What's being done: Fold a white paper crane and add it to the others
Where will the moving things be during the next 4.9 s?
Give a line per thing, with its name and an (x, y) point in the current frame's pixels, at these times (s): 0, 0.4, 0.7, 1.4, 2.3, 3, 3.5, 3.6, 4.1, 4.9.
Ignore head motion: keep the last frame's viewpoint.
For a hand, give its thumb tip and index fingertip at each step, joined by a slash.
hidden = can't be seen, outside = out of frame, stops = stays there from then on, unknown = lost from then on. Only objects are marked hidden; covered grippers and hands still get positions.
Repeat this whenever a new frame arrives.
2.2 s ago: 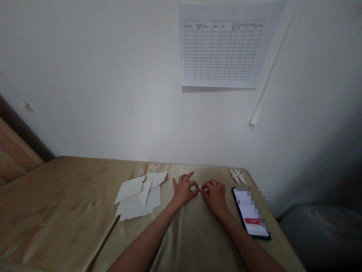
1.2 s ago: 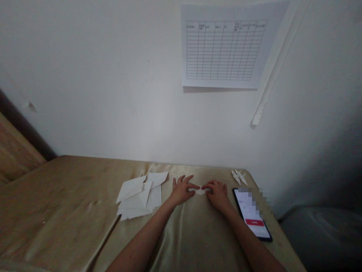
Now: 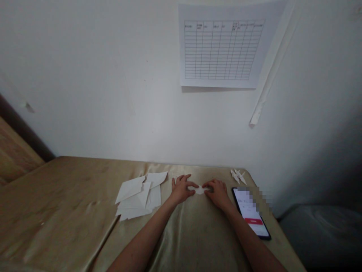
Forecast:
left hand: (194, 193)/(198, 187) (194, 194)/(198, 187) (195, 191)/(196, 180) (198, 192)/(199, 185) (196, 191)/(198, 189) stops

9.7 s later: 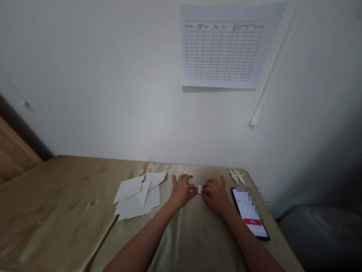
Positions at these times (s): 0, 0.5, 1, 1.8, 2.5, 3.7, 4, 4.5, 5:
right hand: (203, 192)/(201, 194) (204, 190)/(202, 192) (204, 190)/(203, 192) (203, 190)/(204, 192) (203, 190)/(204, 190) (203, 190)/(204, 190) (203, 190)/(203, 189) (208, 191)/(204, 187) (205, 191)/(204, 182)

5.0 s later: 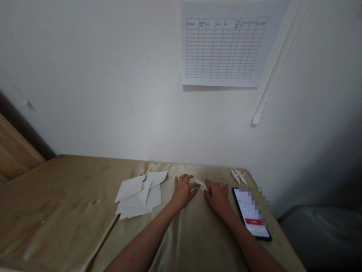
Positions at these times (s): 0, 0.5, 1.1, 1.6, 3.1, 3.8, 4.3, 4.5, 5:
left hand: (196, 191)/(200, 186) (202, 196)/(200, 186) (197, 193)/(199, 190) (198, 190)/(197, 190) (198, 189)/(197, 189) (199, 190)/(198, 189) (198, 190)/(198, 189) stops
right hand: (206, 191)/(205, 182) (206, 190)/(205, 189) (205, 190)/(201, 191) (204, 189)/(202, 190) (203, 187)/(203, 189) (203, 188)/(203, 189) (203, 189)/(204, 190) (203, 189)/(204, 188) (207, 190)/(205, 187)

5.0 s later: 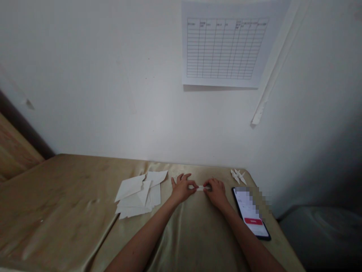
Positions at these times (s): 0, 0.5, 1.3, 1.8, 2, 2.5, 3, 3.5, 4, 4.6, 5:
left hand: (196, 191)/(197, 188) (196, 192)/(197, 189) (196, 191)/(197, 187) (194, 191)/(197, 187) (194, 191)/(197, 187) (196, 192)/(196, 186) (195, 192)/(199, 186) (197, 186)/(196, 177) (198, 186)/(198, 185) stops

